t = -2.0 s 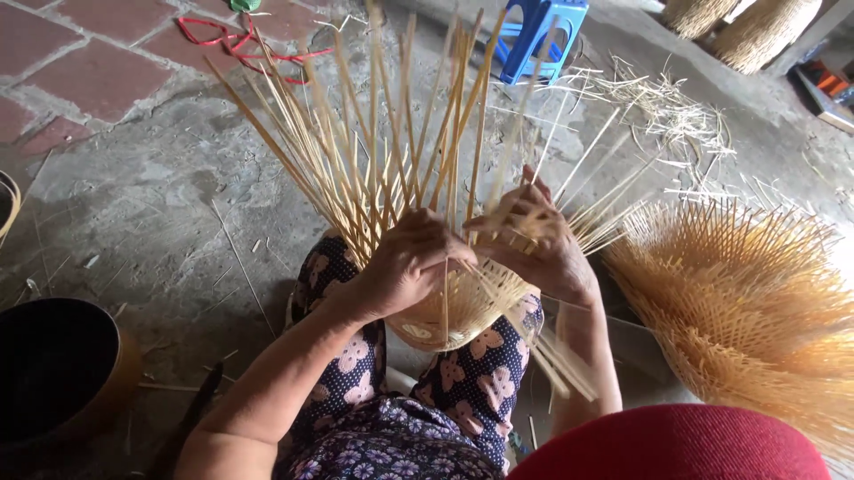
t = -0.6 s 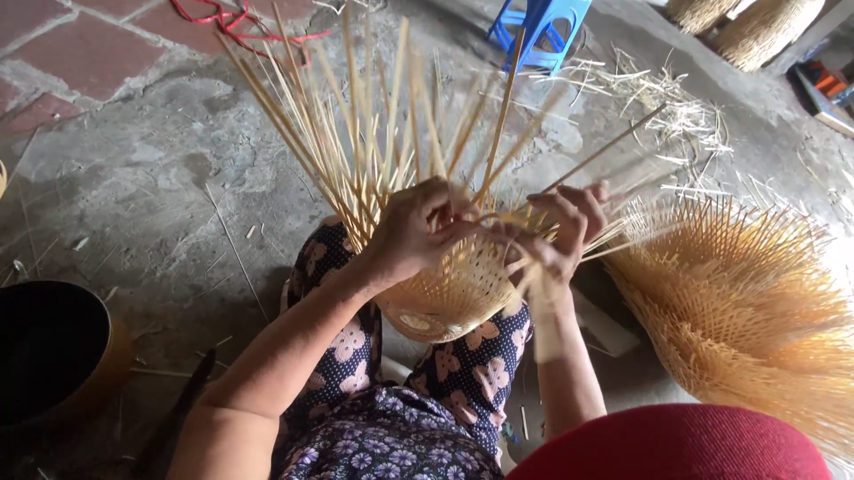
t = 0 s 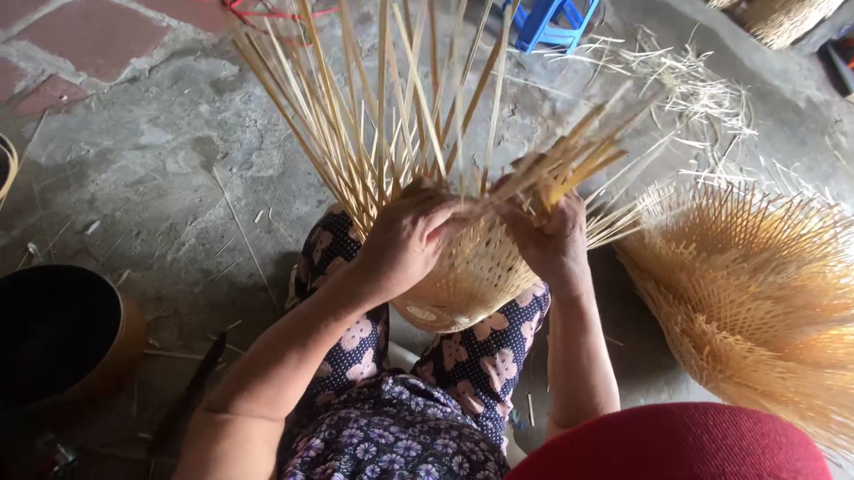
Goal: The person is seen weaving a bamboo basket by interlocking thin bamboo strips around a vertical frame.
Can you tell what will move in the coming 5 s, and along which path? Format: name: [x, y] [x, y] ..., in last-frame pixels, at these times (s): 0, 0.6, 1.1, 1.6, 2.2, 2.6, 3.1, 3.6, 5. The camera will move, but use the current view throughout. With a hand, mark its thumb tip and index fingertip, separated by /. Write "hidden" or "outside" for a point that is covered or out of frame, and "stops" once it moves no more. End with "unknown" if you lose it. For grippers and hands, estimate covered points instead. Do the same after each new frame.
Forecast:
left hand: [465, 228]/[470, 206] [463, 226]/[458, 218] [462, 222]/[455, 212] [463, 232]/[459, 222] [466, 218]/[461, 205] [465, 240]/[462, 247] [437, 213]/[443, 187] [450, 207]/[446, 197] [448, 221]/[442, 222]
right hand: [496, 204]/[502, 181] [500, 211]/[502, 191] [481, 212]/[496, 198] [484, 218]/[497, 210] [479, 227]/[479, 211] [471, 212]/[477, 191] [479, 203]/[478, 199] [468, 214]/[473, 202] [467, 203]/[471, 184]

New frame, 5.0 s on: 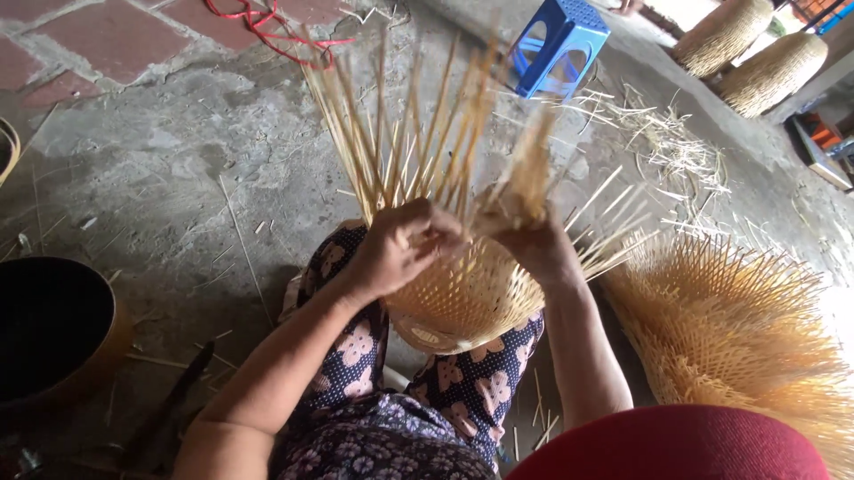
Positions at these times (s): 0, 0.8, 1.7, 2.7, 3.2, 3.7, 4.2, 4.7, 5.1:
partly woven bamboo basket: [464, 273] [469, 271] [476, 270] [482, 294] [484, 285] [489, 282] [483, 280] [478, 282] [489, 283]
left hand: [461, 234]/[456, 234] [450, 246]/[449, 230] [478, 237]/[479, 231] [483, 268]/[479, 256] [487, 257]/[481, 254] [498, 246]/[495, 246] [501, 250]/[497, 245] [499, 248]/[510, 222] [493, 251]/[507, 262]
right hand: [480, 218]/[484, 201] [487, 220]/[496, 194] [508, 237]/[512, 237] [505, 271]/[517, 259] [522, 262]/[541, 222] [512, 255]/[525, 240] [507, 257]/[529, 223] [517, 260]/[523, 246] [519, 243]/[519, 224]

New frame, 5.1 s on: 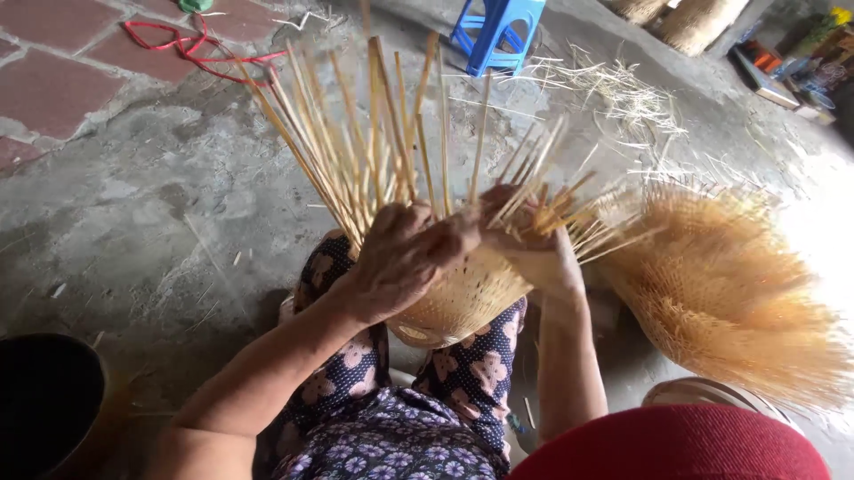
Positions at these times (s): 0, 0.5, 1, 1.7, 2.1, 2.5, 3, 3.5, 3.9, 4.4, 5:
left hand: [450, 237]/[464, 246] [433, 243]/[434, 226] [442, 237]/[454, 232] [470, 249]/[474, 213] [478, 246]/[487, 233] [471, 242]/[481, 209] [488, 238]/[492, 229] [487, 250]/[501, 248] [453, 217]/[462, 202] [454, 224]/[456, 222] [468, 239]/[469, 233]
right hand: [475, 225]/[473, 205] [453, 253]/[454, 226] [509, 220]/[492, 184] [487, 251]/[497, 236] [564, 229]/[523, 207] [498, 250]/[503, 239] [491, 248]/[500, 241] [560, 241]/[522, 212] [505, 215]/[503, 190] [516, 212]/[494, 219] [506, 224]/[505, 223]

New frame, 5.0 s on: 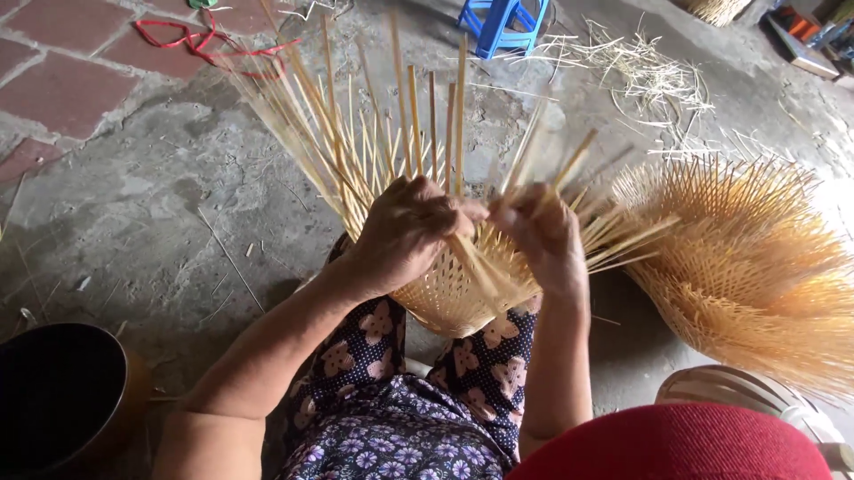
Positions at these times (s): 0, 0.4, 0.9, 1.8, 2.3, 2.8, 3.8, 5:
left hand: [467, 230]/[466, 225] [474, 239]/[477, 211] [478, 244]/[484, 238] [484, 243]/[486, 240] [485, 246]/[506, 203] [499, 236]/[497, 234] [484, 231]/[506, 221] [495, 252]/[497, 229]
right hand: [507, 214]/[506, 213] [494, 243]/[503, 237] [481, 250]/[492, 241] [512, 247]/[515, 230] [533, 264]/[536, 249] [529, 250]/[533, 239] [509, 300]/[513, 274] [529, 249]/[530, 245]

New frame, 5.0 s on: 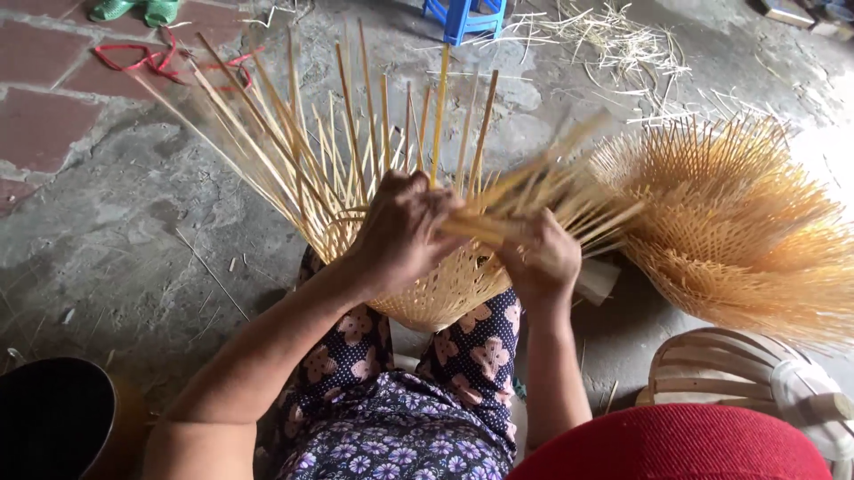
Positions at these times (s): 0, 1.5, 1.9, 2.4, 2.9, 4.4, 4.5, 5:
partly woven bamboo basket: [434, 253] [438, 255] [439, 256] [439, 254] [437, 255] [413, 258] stops
left hand: [472, 244]/[470, 220] [461, 237]/[456, 231] [456, 228]/[470, 217] [462, 239]/[464, 233] [459, 245]/[454, 240] [442, 228]/[432, 217] [442, 232]/[433, 226] [434, 225]/[423, 210]
right hand: [504, 237]/[504, 233] [470, 216]/[475, 210] [502, 222]/[497, 222] [465, 223]/[475, 195] [468, 211]/[471, 176] [457, 238]/[458, 228] [456, 228]/[456, 221] [440, 227]/[442, 221]

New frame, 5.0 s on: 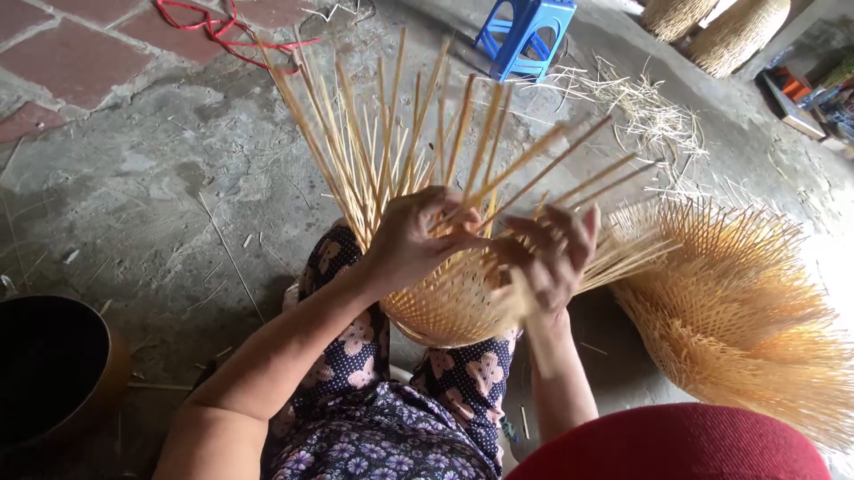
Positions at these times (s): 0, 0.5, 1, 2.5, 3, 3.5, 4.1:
left hand: [478, 237]/[472, 220] [482, 253]/[489, 240] [492, 268]/[497, 269] [445, 227]/[445, 190] [453, 250]/[444, 233] [460, 258]/[450, 240] [460, 268]/[456, 260]
right hand: [490, 241]/[493, 235] [525, 212]/[531, 199] [509, 220]/[514, 203] [504, 214]/[501, 203] [507, 216]/[510, 197] [505, 216]/[503, 213] [501, 220]/[501, 199]

